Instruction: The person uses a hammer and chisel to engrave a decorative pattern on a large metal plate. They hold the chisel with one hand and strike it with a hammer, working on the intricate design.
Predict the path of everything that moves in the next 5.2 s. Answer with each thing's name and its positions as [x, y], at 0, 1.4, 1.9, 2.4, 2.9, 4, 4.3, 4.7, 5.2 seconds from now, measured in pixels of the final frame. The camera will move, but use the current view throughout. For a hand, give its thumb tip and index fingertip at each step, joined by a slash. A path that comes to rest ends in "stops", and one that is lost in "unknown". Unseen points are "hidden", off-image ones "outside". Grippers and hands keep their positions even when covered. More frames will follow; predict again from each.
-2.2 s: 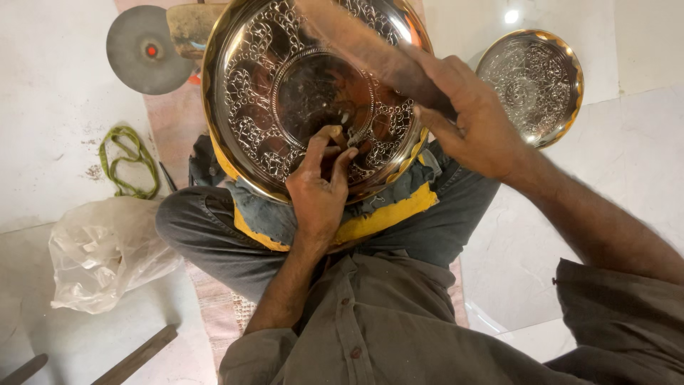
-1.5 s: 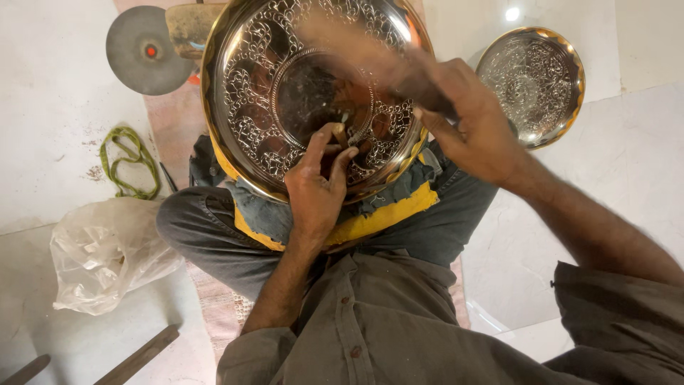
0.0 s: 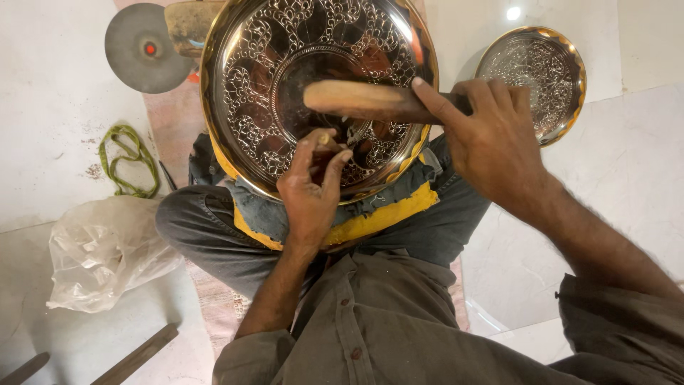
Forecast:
wooden stick mallet: [406, 104] [383, 72] [384, 75] [389, 76] [394, 70] [412, 106] [412, 101] [381, 73] [411, 85]
left hand: [347, 152]/[334, 129] [348, 156]/[332, 129] [344, 158]/[332, 128] [341, 158]/[331, 127] [340, 159]/[334, 126] [346, 156]/[331, 132] [349, 159]/[335, 143] [347, 160]/[329, 136] [348, 157]/[328, 137]
right hand: [445, 122]/[419, 88] [425, 103]/[391, 53] [422, 100]/[393, 56] [427, 106]/[402, 58] [434, 109]/[405, 65] [461, 116]/[430, 86] [450, 112]/[413, 82] [432, 100]/[396, 46] [455, 73]/[396, 57]

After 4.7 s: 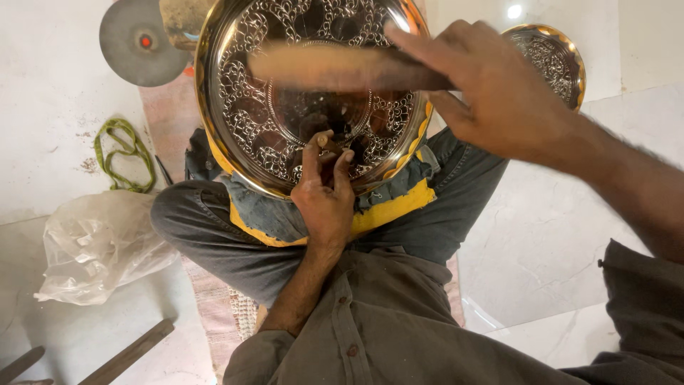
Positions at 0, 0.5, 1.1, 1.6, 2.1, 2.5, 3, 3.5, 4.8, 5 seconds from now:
wooden stick mallet: [379, 68] [410, 82] [405, 80] [409, 83] [411, 85] [406, 68] [413, 83] [414, 76] [403, 66] [417, 89]
right hand: [431, 97]/[395, 42] [454, 70]/[395, 53] [453, 78]/[398, 50] [455, 81]/[403, 56] [452, 85]/[402, 57] [446, 91]/[411, 41] [453, 86]/[406, 56] [455, 88]/[418, 48] [452, 96]/[420, 43] [468, 93]/[426, 59]

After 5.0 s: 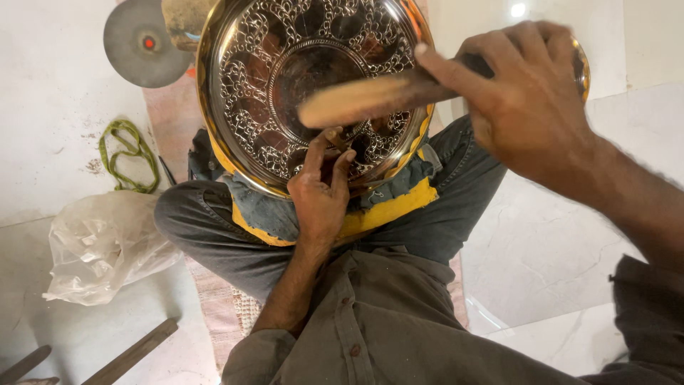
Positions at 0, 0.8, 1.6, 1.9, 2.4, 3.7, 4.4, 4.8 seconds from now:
wooden stick mallet: [419, 88] [415, 59] [445, 106] [446, 108] [451, 103] [444, 94] [452, 115] [457, 111]
small metal chisel: [338, 140] [354, 137] [364, 134] [365, 135] [367, 134] [372, 137] [377, 139] [378, 138]
left hand: [348, 154]/[335, 129] [354, 153]/[356, 123] [363, 149]/[368, 113] [360, 149]/[368, 116] [364, 151]/[368, 118] [372, 160]/[372, 123] [376, 160]/[381, 123] [375, 160]/[381, 122]
right hand: [470, 91]/[428, 58] [468, 91]/[444, 36] [494, 122]/[468, 84] [493, 119]/[467, 89] [487, 127]/[485, 85] [484, 137]/[473, 83] [487, 136]/[478, 94] [486, 137]/[484, 95]

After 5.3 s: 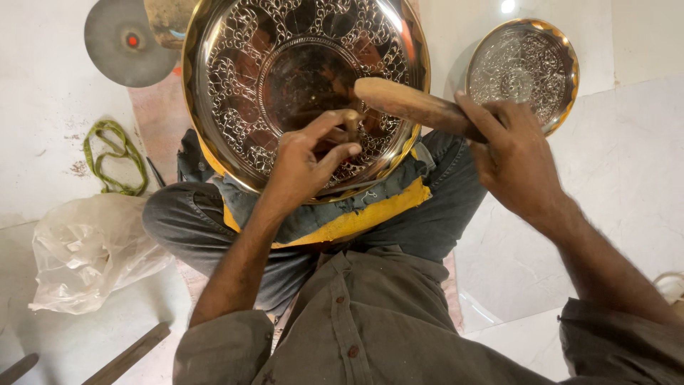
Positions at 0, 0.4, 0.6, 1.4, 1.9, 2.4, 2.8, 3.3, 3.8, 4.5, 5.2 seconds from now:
wooden stick mallet: [438, 113] [427, 102] [431, 109] [438, 101] [445, 108] [416, 111] [402, 85] [384, 51] [393, 58] [404, 72] [409, 52]
small metal chisel: [352, 126] [360, 136] [359, 136] [361, 136] [363, 137] [332, 141] [329, 141] [331, 139] stops
left hand: [358, 150]/[359, 117] [363, 159]/[360, 122] [363, 157]/[357, 120] [361, 154]/[361, 121] [362, 159]/[365, 126] [344, 155]/[333, 134] [340, 155]/[329, 130] [344, 155]/[329, 132] [344, 153]/[331, 126] stops
right hand: [474, 146]/[462, 97] [473, 128]/[450, 91] [475, 127]/[450, 92] [486, 122]/[466, 85] [490, 129]/[477, 88] [453, 121]/[425, 94] [454, 89]/[407, 62] [432, 84]/[397, 36] [437, 71]/[400, 37] [450, 75]/[414, 45] [446, 92]/[413, 43]

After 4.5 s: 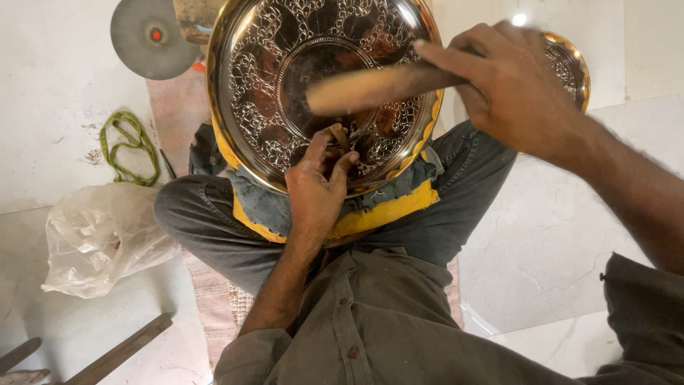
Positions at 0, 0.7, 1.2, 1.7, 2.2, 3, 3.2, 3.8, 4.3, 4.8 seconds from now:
wooden stick mallet: [415, 78] [421, 59] [419, 81] [421, 93] [411, 71] [421, 96] [422, 82] [421, 63] [426, 71] [443, 59]
right hand: [460, 83]/[426, 52] [455, 100]/[426, 50] [459, 99]/[427, 61] [465, 95]/[426, 71] [454, 102]/[424, 53] [462, 102]/[429, 65] [469, 105]/[443, 59] [456, 107]/[433, 51] [466, 109]/[439, 63] [471, 105]/[451, 50]

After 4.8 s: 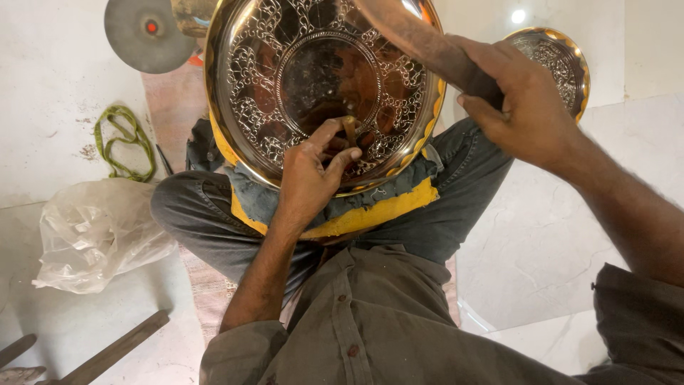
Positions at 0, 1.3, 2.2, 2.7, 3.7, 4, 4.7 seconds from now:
wooden stick mallet: [442, 56] [426, 101] [456, 70] [448, 87] [451, 89] [440, 110] [444, 106]
small metal chisel: [351, 130] [356, 135] [362, 133] [363, 132] [364, 134] stops
left hand: [355, 156]/[349, 123] [362, 154]/[355, 120] [365, 155]/[359, 121] [366, 158]/[360, 121] [365, 157]/[367, 119] [365, 159]/[363, 121] [367, 159]/[369, 123]
right hand: [470, 103]/[451, 47] [471, 111]/[449, 66] [477, 117]/[458, 73] [476, 122]/[468, 75] [475, 127]/[474, 82] [485, 126]/[461, 92] [479, 132]/[477, 95]

